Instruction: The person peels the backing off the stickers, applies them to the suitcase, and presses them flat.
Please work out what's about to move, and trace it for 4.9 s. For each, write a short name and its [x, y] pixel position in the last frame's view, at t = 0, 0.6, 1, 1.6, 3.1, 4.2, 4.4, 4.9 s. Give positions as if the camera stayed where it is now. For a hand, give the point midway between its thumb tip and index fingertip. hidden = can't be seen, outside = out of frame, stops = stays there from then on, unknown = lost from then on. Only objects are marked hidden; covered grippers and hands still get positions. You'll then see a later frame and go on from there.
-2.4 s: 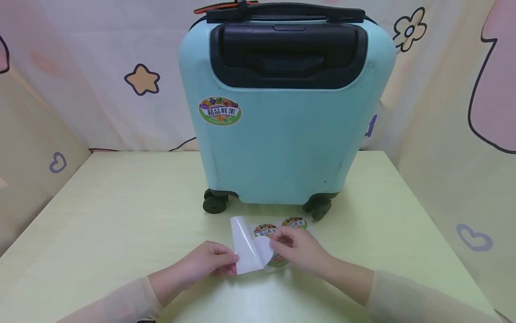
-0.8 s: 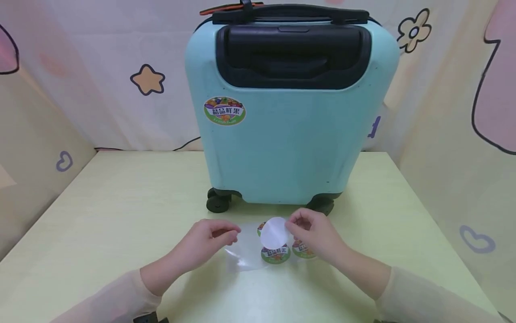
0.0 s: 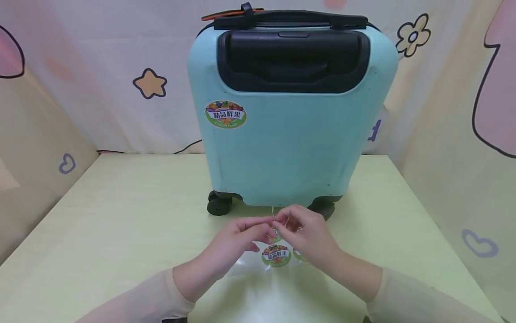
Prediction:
oval fruit sticker: [272, 222] [270, 214] [270, 212] [273, 201] [285, 144] [282, 121] stops
left hand: [275, 221] [260, 211] [257, 209] [258, 201] [251, 131] [252, 96] [258, 90] [277, 100]
right hand: [277, 222] [284, 210] [287, 210] [291, 200] [305, 147] [302, 125] stops

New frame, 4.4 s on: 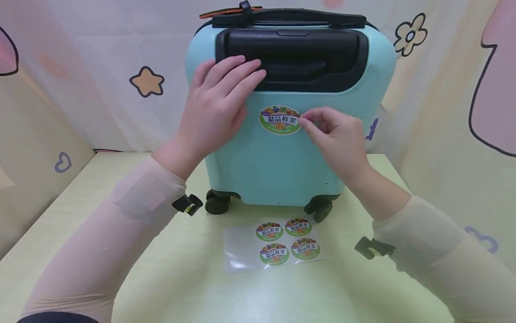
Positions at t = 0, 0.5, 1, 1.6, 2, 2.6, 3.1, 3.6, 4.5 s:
left hand: [256, 88] [276, 98] [273, 104] [275, 101] stops
right hand: [300, 123] [300, 122] [300, 122] [301, 122] [301, 122] [294, 136] [267, 154] [269, 153] [278, 149]

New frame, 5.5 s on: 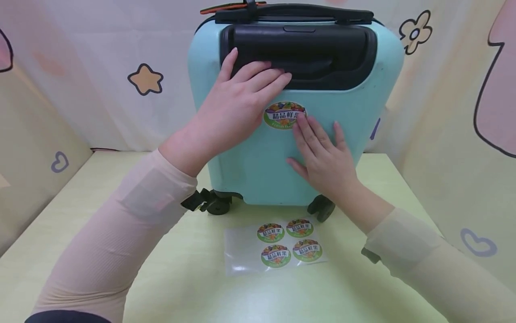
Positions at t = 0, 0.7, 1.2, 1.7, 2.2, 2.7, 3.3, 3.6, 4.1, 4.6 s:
right hand: [291, 144] [261, 141] [268, 140] [273, 139] [279, 139] [287, 137] [279, 137] [267, 137] [269, 135] [277, 134]

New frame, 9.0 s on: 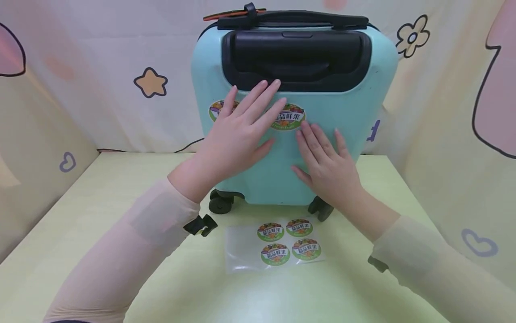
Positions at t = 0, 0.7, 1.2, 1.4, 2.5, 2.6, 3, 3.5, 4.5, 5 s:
glossy sticker backing sheet: [273, 245] [273, 245] [273, 245] [273, 245] [273, 245] [273, 245] [273, 245] [271, 246] [275, 242] [269, 235]
left hand: [280, 122] [270, 163] [264, 185] [262, 194] [255, 245] [256, 250] [257, 268] [263, 278] [270, 275] [266, 248]
right hand: [295, 151] [295, 162] [296, 181] [295, 191] [288, 238] [287, 242] [279, 249] [276, 251] [280, 249] [276, 243]

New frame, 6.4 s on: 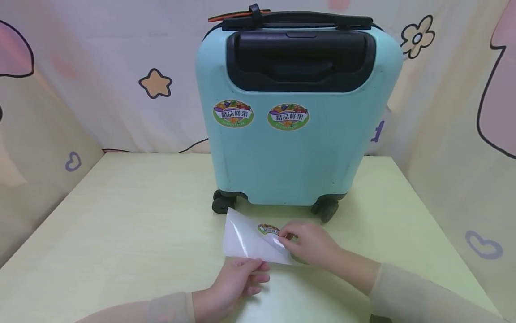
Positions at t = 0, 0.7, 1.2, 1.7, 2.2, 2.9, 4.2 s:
oval fruit sticker: [277, 241] [285, 231] [287, 232] [282, 228] [277, 225] [280, 220] [276, 213]
left hand: [268, 256] [264, 255] [264, 255] [265, 227] [270, 221] [272, 218] [264, 212]
right hand: [281, 236] [292, 222] [294, 222] [288, 218] [281, 218] [281, 224] [292, 211]

